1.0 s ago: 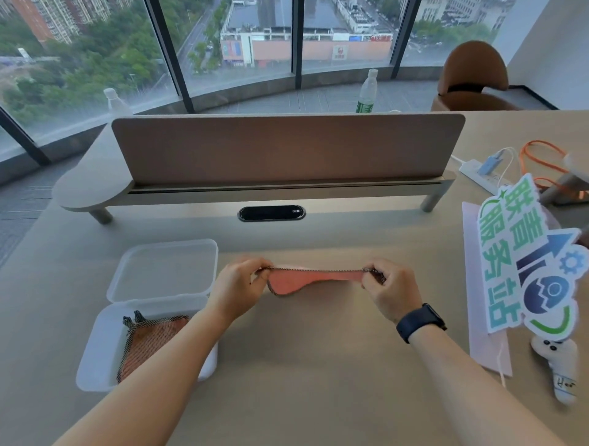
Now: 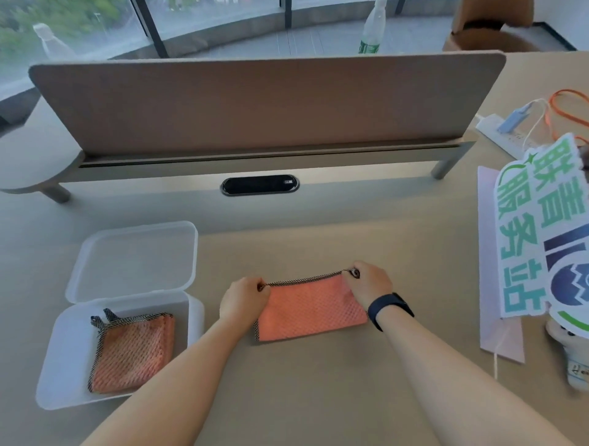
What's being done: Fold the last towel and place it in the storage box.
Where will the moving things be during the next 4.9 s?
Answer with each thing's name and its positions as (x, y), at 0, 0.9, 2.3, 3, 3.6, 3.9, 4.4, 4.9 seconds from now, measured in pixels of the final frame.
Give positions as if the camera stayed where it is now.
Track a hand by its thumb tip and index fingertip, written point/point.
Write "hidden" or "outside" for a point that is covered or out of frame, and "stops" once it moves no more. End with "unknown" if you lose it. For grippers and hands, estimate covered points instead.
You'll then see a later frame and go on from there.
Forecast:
orange towel with dark trim: (311, 307) (293, 303) (291, 319) (290, 300) (290, 306) (281, 303) (133, 319) (119, 358)
left hand: (264, 287)/(263, 296) (272, 347)/(272, 325) (272, 368)/(278, 364) (266, 281)/(259, 298) (272, 299)/(264, 308) (264, 300)/(258, 293) (105, 307)/(91, 309) (86, 349)/(82, 351)
right hand: (347, 273)/(351, 282) (301, 308)/(295, 279) (320, 376)/(310, 359) (302, 275)/(307, 287) (300, 300)/(308, 306) (295, 302)/(299, 304) (152, 313)/(161, 300) (147, 345)/(147, 328)

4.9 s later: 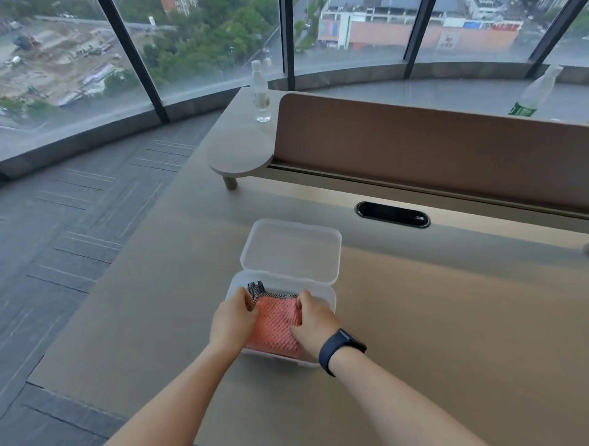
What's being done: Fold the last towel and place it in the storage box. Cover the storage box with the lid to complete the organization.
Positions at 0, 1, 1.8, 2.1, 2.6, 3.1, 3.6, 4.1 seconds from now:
translucent hinged storage box lid: (292, 251) (292, 251) (291, 246) (291, 242) (286, 252) (276, 290) (276, 310) (278, 313)
left hand: (251, 307)/(250, 307) (235, 260)/(239, 254) (241, 261)/(244, 257) (241, 257)/(239, 252) (214, 253)/(233, 259) (210, 268)/(227, 275) (222, 292)/(231, 286) (224, 304)/(232, 290)
right hand: (295, 322)/(298, 307) (344, 278)/(337, 280) (340, 281)/(333, 287) (344, 269)/(338, 283) (351, 261)/(338, 285) (342, 286)/(333, 309) (330, 321)/(319, 313) (333, 332)/(327, 304)

